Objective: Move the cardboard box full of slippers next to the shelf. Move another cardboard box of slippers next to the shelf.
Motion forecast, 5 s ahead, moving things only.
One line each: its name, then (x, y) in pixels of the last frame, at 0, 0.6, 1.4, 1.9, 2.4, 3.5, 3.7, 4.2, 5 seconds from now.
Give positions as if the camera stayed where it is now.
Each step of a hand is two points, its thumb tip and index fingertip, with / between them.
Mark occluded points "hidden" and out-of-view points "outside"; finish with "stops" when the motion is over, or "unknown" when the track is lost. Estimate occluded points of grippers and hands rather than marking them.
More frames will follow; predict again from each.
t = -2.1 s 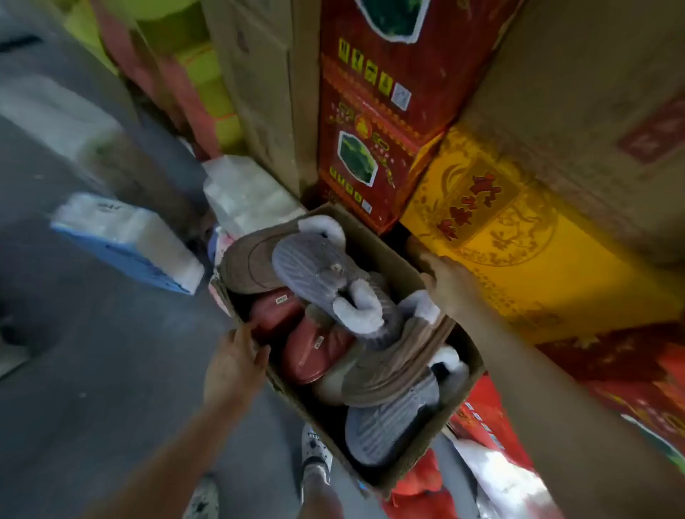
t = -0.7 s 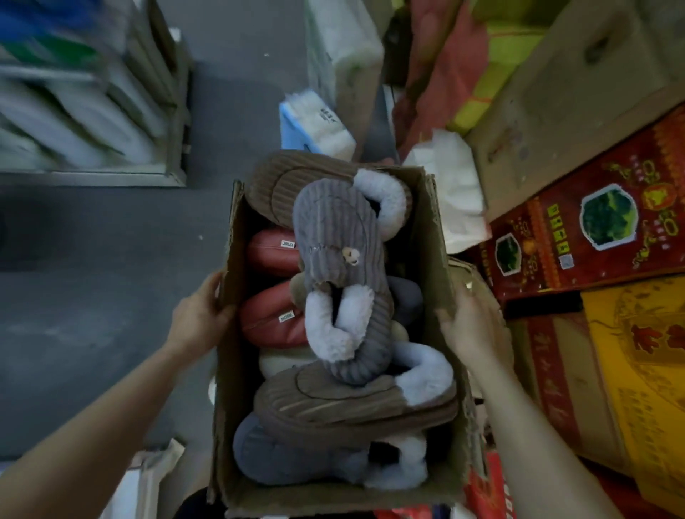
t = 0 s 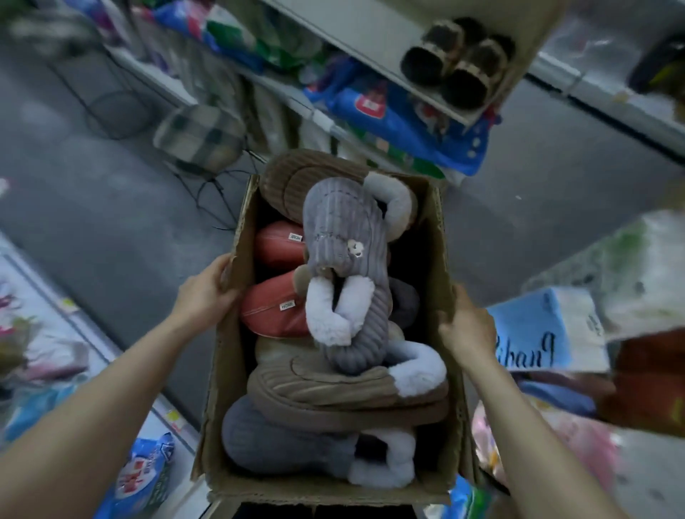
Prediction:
cardboard box of plush slippers: (337, 337) (137, 159) outside outside outside outside outside outside hidden
left hand: (245, 287)/(237, 254) (52, 192)/(24, 173) outside outside outside outside outside outside (2, 18)/(10, 20)
right hand: (443, 314)/(448, 287) (226, 116)/(221, 95) outside outside outside outside outside outside outside

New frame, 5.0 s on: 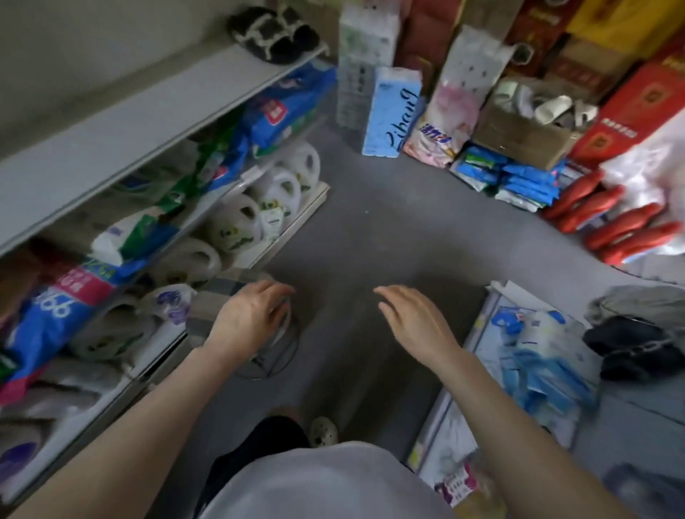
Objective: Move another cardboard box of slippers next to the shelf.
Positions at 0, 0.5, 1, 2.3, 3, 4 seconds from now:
cardboard box of rubber slides: (530, 123) (530, 123) (530, 123) (535, 119) (539, 116) (502, 121)
left hand: (282, 309)/(288, 297) (422, 169)/(422, 169) (524, 108)/(529, 107) (534, 121)/(520, 124) (531, 114)/(519, 118) (512, 135)/(502, 136)
right hand: (383, 303)/(378, 291) (495, 198)/(493, 195) (582, 138)/(578, 136) (556, 84)/(554, 75) (562, 86)/(559, 86) (495, 72)/(490, 71)

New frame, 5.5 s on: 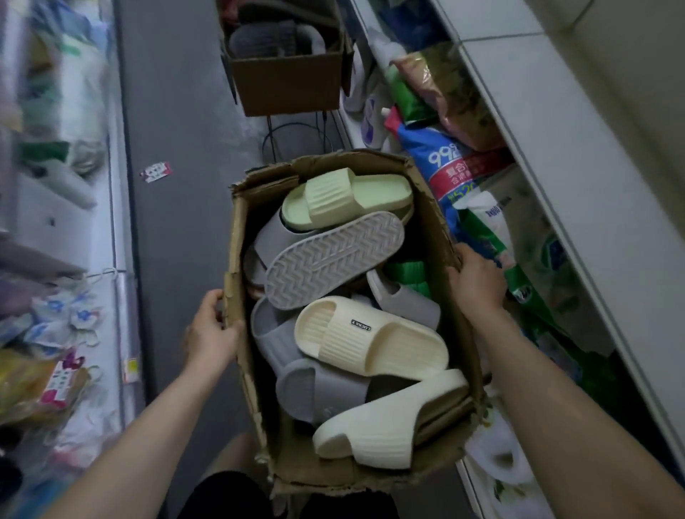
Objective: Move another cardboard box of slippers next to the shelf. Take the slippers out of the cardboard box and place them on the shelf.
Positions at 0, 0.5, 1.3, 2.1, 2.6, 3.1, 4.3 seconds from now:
cardboard box of rubber slides: (355, 321) (359, 286) (349, 275) (354, 260) stops
cream ribbed slide: (369, 339) (369, 339) (369, 339) (380, 287) (338, 241) (344, 242) (450, 254)
cream ribbed slide: (391, 422) (391, 422) (391, 422) (395, 359) (375, 315) (373, 313) (523, 344)
left hand: (243, 323)/(231, 299) (285, 277)/(274, 260) (289, 270)/(279, 257) (354, 282)/(354, 255) (318, 249)/(320, 218) (329, 247)/(334, 206) (422, 241)/(456, 223)
right hand: (452, 268)/(456, 251) (435, 221)/(435, 208) (447, 260)/(448, 239) (406, 332)/(411, 330) (405, 269)/(407, 260) (373, 293)/(398, 299) (569, 386)/(587, 366)

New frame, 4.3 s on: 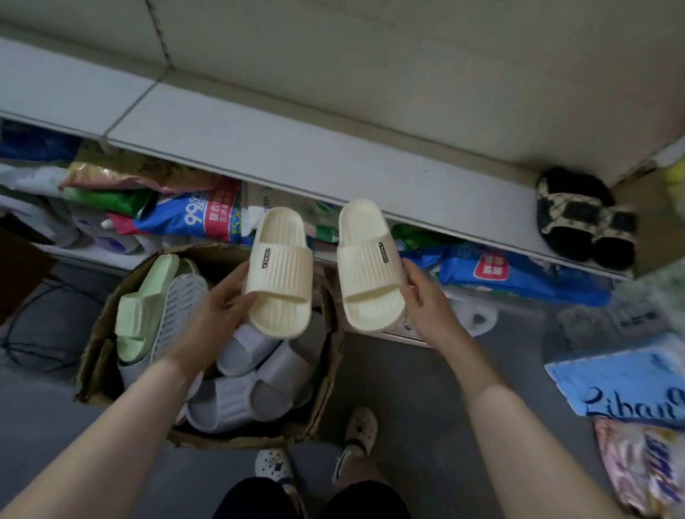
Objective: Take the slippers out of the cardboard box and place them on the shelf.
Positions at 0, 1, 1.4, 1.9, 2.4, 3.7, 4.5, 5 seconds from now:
cream ribbed slide: (279, 272) (444, 201) (452, 195) (457, 191) (464, 192) stops
cream ribbed slide: (369, 264) (504, 214) (506, 203) stops
gray slide with Super lettering: (180, 316) (180, 316) (180, 316) (180, 316) (180, 316) (243, 310) (167, 339) (162, 341)
gray slide with Super lettering: (291, 362) (291, 362) (291, 362) (291, 362) (291, 362) (291, 362) (237, 321) (235, 327)
left hand: (254, 297)/(258, 265) (450, 220)/(445, 181) (465, 233)/(461, 181) (471, 227)/(468, 177) (359, 253)/(362, 232) (229, 323)/(222, 317) (154, 358)/(142, 345) (157, 357)/(143, 342)
right hand: (398, 277)/(394, 257) (514, 219)/(526, 198) (499, 206)/(525, 180) (501, 201)/(524, 176) (458, 233)/(463, 206) (269, 306)/(271, 312) (251, 335)/(242, 321) (238, 335)/(268, 318)

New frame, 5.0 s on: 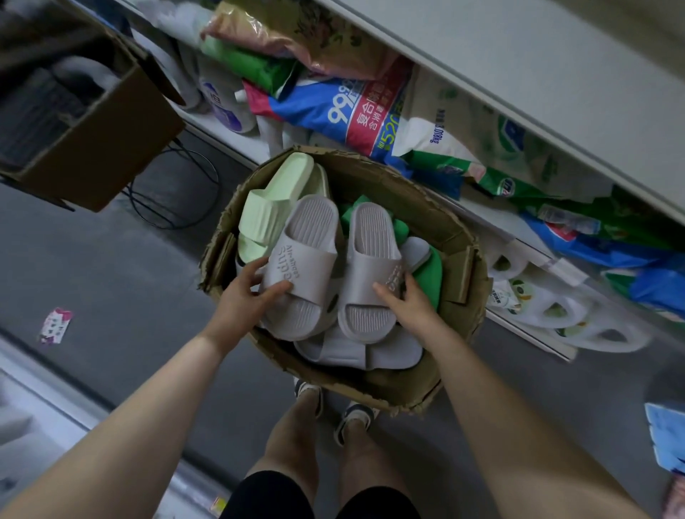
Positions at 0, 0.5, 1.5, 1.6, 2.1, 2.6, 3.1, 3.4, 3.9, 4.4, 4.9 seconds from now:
gray slide with Super lettering: (300, 268) (316, 255) (580, 96) (585, 95) (620, 75) (638, 77) (644, 82) (635, 88) (630, 108) stops
gray slide with Super lettering: (370, 272) (399, 274) (663, 152) (662, 145) (671, 123) (684, 118) outside outside outside stops
light gray padded slide: (415, 254) (415, 254) (415, 254) (415, 254) (415, 254) (415, 254) (415, 254) (415, 254) (415, 254) (397, 279) (407, 290)
left hand: (287, 281)/(271, 256) (300, 268)/(288, 229) (565, 100)/(553, 61) (572, 93)/(560, 56) (607, 155)/(610, 56) (641, 145)/(658, 42) (645, 150)/(670, 52) (622, 148)/(643, 75) (330, 205)/(340, 191) (307, 298)/(318, 284) (312, 290)/(320, 281)
right hand: (371, 282)/(397, 267) (412, 289)/(432, 260) outside outside (650, 142)/outside (672, 132)/outside (683, 142)/outside outside (496, 245)/(507, 220) (398, 279)/(406, 279) (428, 296)/(426, 299)

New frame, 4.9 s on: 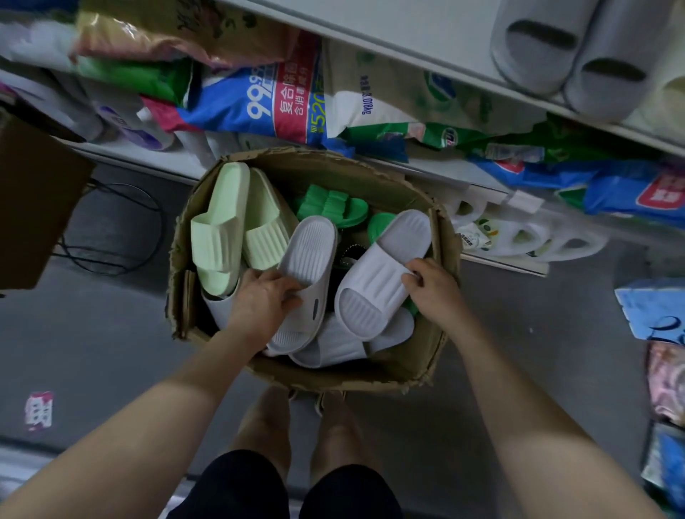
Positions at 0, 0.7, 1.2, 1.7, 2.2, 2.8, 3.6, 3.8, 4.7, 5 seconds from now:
light gray padded slide: (383, 274) (292, 271) (237, 244) (227, 237) (235, 239) (257, 70) outside outside outside outside
light gray padded slide: (348, 340) (349, 334) (384, 278) (310, 274) (319, 273) (417, 113) (424, 29) (418, 29) outside outside
gray slide with side cutout: (303, 284) (318, 281) stops
left hand: (291, 302)/(296, 291) (270, 284)/(258, 264) (209, 262)/(203, 234) (184, 266)/(180, 238) (202, 254)/(203, 220) (207, 103)/(204, 54) (338, 42)/outside (354, 84)/outside (371, 12)/outside (357, 10)/outside
right hand: (405, 272)/(404, 276) (360, 327)/(361, 316) (350, 292)/(355, 277) (294, 282)/(331, 253) (308, 273)/(338, 249) (437, 116)/(470, 74) (456, 6)/outside (409, 54)/outside outside outside

